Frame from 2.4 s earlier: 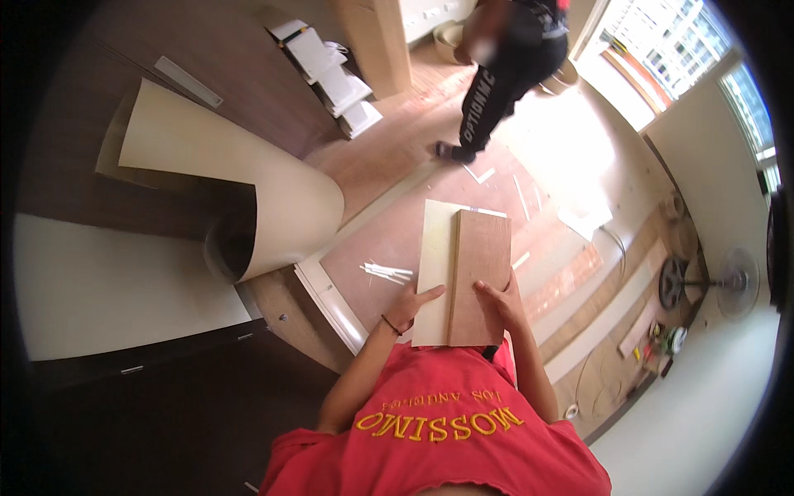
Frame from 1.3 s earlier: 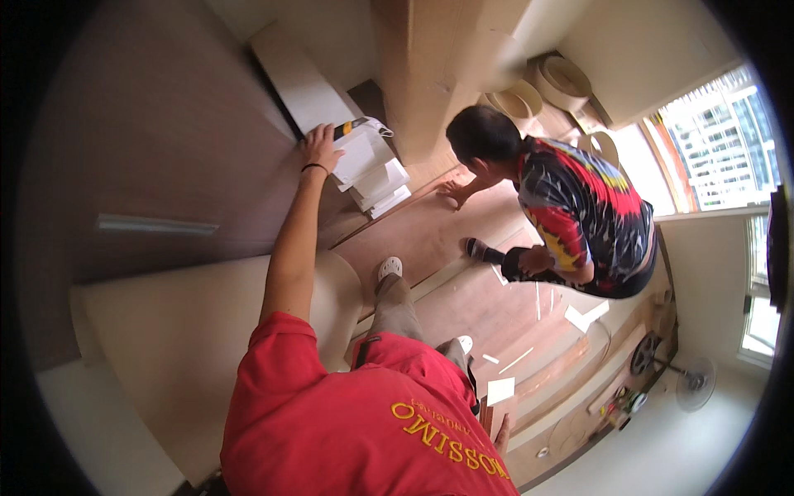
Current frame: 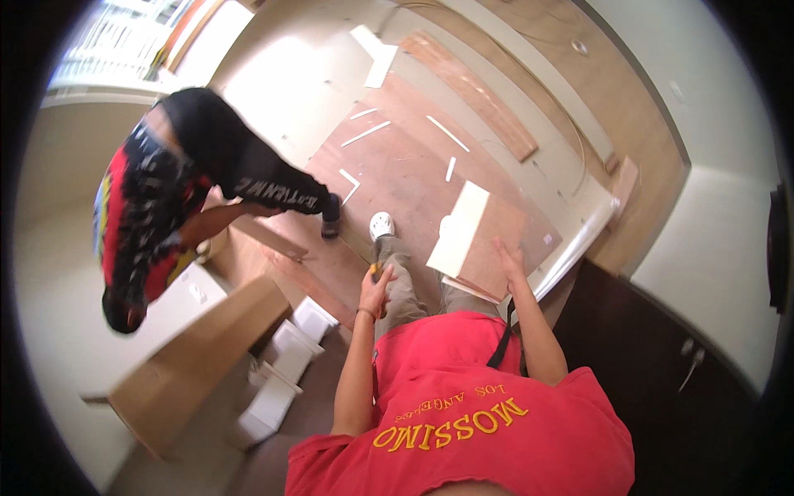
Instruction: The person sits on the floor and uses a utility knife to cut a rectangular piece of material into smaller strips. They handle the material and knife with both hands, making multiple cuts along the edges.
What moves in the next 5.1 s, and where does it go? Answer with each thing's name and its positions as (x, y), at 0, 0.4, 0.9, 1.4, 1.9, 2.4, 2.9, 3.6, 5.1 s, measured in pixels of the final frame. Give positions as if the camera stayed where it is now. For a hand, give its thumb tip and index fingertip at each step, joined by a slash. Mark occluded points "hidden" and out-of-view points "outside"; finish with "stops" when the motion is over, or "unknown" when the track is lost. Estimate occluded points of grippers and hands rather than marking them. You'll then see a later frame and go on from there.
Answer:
yellow and black utility knife: (375, 272) (403, 227) (409, 201) (415, 189) (418, 174) (446, 193) (456, 190) (438, 251) (430, 199)
plywood board with narrow laminate edges: hidden hidden hidden (434, 184) (418, 189) (424, 200) (424, 200) (419, 209) (416, 204)
plywood board with wide cream laminate flap: (479, 242) (440, 244) (431, 217) (438, 208) (487, 235) (481, 231) stops
left hand: (389, 272)/(385, 272) (415, 244)/(414, 234) (419, 198)/(418, 207) (421, 197)/(420, 198) (411, 180)/(417, 175) (442, 197)/(449, 193) (462, 195)/(458, 185) (436, 206)/(427, 187) (423, 189)/(420, 188)
right hand: (492, 243)/(502, 243) (466, 252)/(462, 251) (450, 230)/(446, 230) (456, 219)/(455, 218) (495, 244)/(500, 250) (457, 218)/(464, 214) (445, 194)/(451, 187) (434, 247)/(439, 250) (427, 203)/(435, 198)

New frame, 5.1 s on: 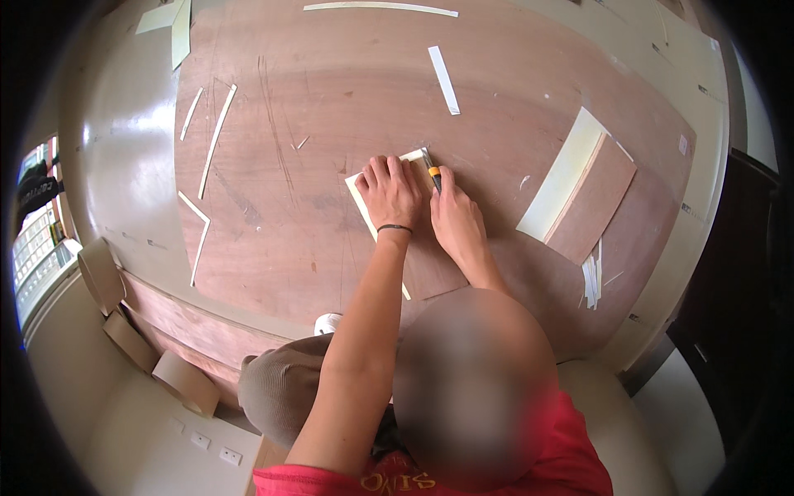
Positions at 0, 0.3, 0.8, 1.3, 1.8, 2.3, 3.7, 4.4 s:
yellow and black utility knife: (437, 179) (437, 177) (437, 175) (460, 173) (532, 266) (544, 290) (432, 189) (426, 184)
plywood board with narrow laminate edges: (404, 221) (405, 214) (407, 217) (412, 220) (416, 238) (424, 238) (405, 237) (406, 234)
left hand: (405, 163)/(396, 166) (408, 168)/(399, 170) (407, 168)/(399, 170) (407, 166)/(398, 167) (434, 192)/(373, 195) (392, 234)/(433, 192) (407, 196)/(388, 175) (402, 189)/(386, 171)
right hand: (435, 193)/(445, 168) (437, 191)/(444, 167) (436, 189)/(444, 168) (457, 184)/(468, 166) (525, 261)/(539, 253) (542, 281)/(547, 274) (432, 206)/(439, 184) (426, 194)/(434, 185)

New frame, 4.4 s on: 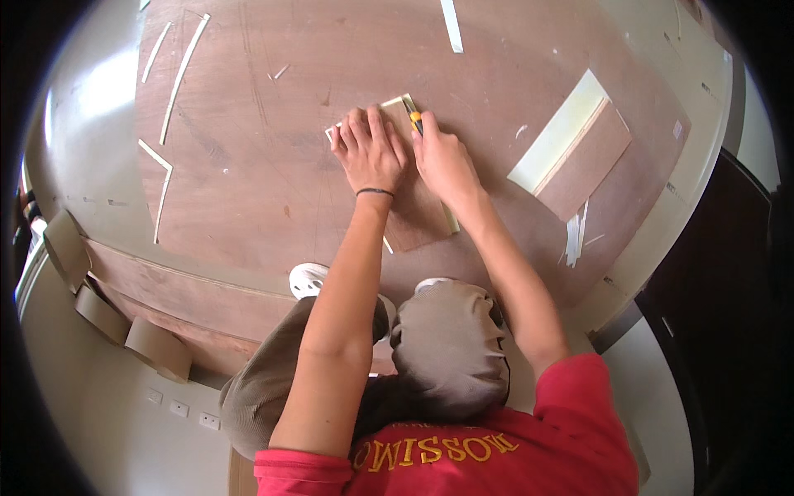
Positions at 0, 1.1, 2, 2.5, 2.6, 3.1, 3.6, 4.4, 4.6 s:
yellow and black utility knife: (418, 123) (453, 246) (418, 124) (419, 122) (416, 120) (433, 166) (457, 253) (427, 139) (415, 123)
right hand: (417, 133)/(426, 125) (453, 259)/(459, 249) (414, 138)/(426, 126) (416, 132)/(425, 122) (416, 130)/(425, 123) (431, 174)/(440, 166) (454, 262)/(463, 255) (426, 153)/(435, 145) (414, 136)/(424, 126)

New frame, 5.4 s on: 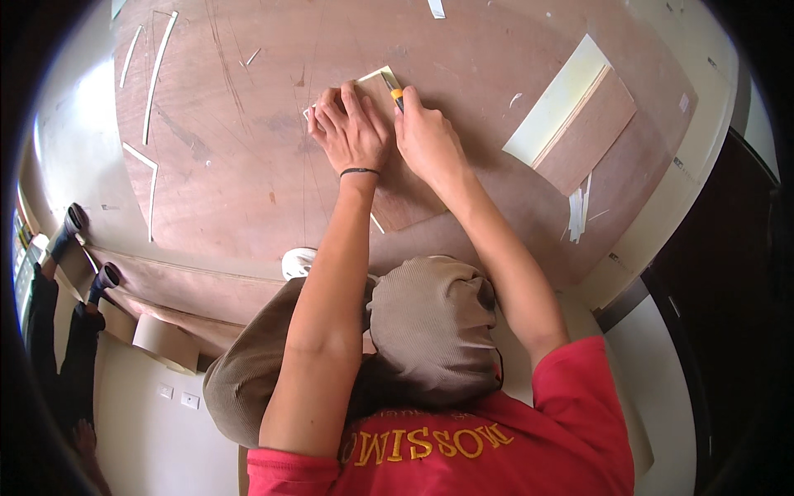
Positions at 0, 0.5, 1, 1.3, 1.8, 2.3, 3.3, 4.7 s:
yellow and black utility knife: (398, 99) (447, 221) (457, 212) (401, 96) (393, 91) (443, 205) (398, 92) (443, 214)
right hand: (398, 117)/(409, 110) (447, 236)/(453, 225) (451, 222)/(459, 214) (399, 111)/(412, 101) (394, 108)/(406, 97) (441, 216)/(449, 207) (397, 109)/(410, 99) (443, 234)/(451, 220)

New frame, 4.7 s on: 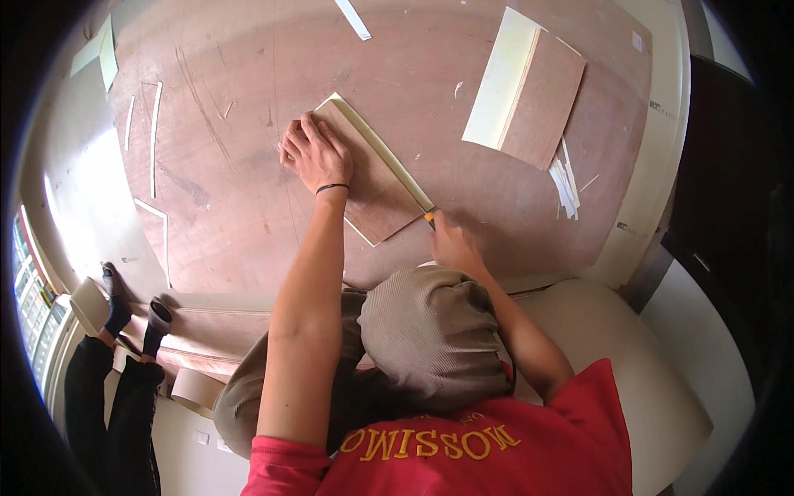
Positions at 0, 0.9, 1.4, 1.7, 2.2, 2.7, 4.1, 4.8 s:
yellow and black utility knife: (431, 219) (349, 127) (355, 132) (379, 159) (419, 178) (415, 160) (432, 158) (390, 143)
plywood board with narrow laminate edges: (359, 170) (354, 184) (354, 185) (357, 184) (347, 188) (350, 189) (339, 181) (339, 190)
long cream laminate strip: hidden hidden hidden hidden (369, 151) (362, 135) (349, 50) (349, 50)
left hand: (325, 126)/(308, 115) (328, 138)/(313, 130) (331, 140)/(315, 132) (330, 138)/(316, 130) (300, 150)/(282, 147) (342, 146)/(273, 151) (341, 219)/(296, 169) (355, 135)/(345, 141)
right hand: (434, 238)/(440, 224) (352, 142)/(363, 124) (356, 148)/(366, 131) (383, 176)/(393, 166) (419, 194)/(430, 179) (418, 175)/(425, 153) (430, 168)/(440, 154) (394, 158)/(401, 139)

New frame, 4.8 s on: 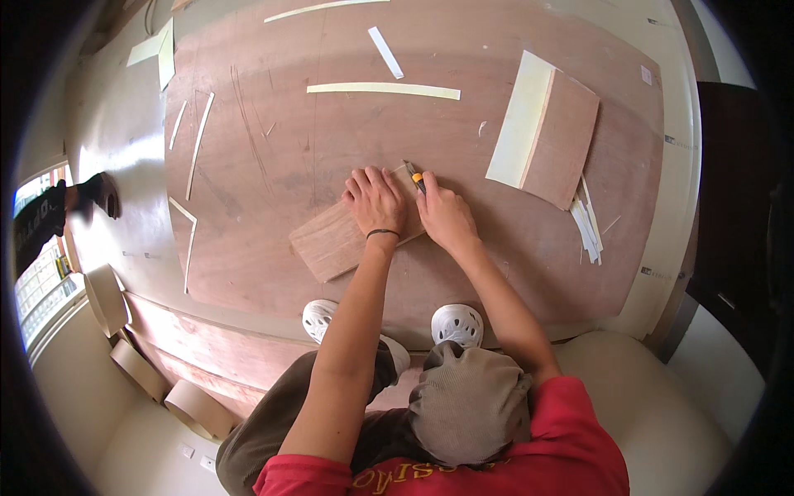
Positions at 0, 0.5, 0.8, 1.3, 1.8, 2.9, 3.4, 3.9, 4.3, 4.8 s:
yellow and black utility knife: (418, 181) (421, 194) (454, 260) (437, 201) (417, 186) (432, 209) (416, 181) (437, 234) (453, 258) (414, 178)
right hand: (421, 195)/(429, 179) (422, 205)/(430, 196) (453, 265)/(461, 257) (437, 215)/(445, 203) (417, 197)/(427, 186) (432, 223)/(443, 217) (417, 193)/(426, 185) (440, 245)/(447, 235) (454, 268)/(463, 258) (417, 194)/(427, 180)

